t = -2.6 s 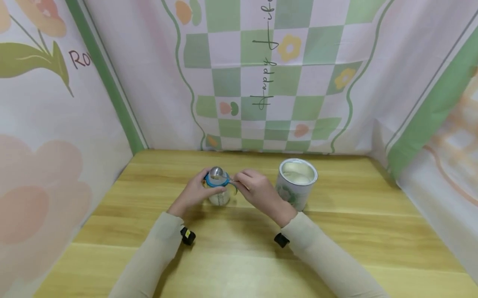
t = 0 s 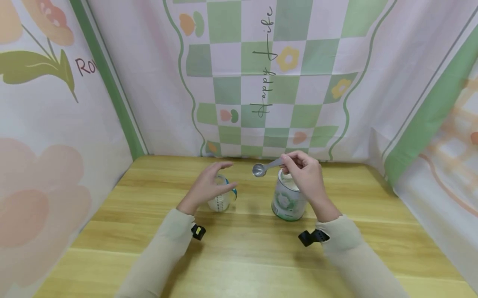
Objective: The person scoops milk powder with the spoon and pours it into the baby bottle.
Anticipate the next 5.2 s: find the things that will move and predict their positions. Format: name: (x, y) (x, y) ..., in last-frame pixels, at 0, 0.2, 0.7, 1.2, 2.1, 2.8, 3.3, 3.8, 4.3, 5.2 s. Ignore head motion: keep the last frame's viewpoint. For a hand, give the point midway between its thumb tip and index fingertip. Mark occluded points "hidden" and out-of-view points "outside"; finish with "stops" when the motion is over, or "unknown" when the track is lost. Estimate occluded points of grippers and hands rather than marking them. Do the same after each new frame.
metal measuring spoon: (268, 166) (276, 165) (291, 167) (299, 171) (301, 181) (302, 183) stops
left hand: (245, 174) (253, 173) (275, 178) (293, 180) (305, 182) (306, 183) (306, 183) (306, 184) (305, 184) (299, 178)
right hand: (292, 158) (301, 157) (317, 158) (324, 163) (317, 172) (317, 177) (320, 173) stops

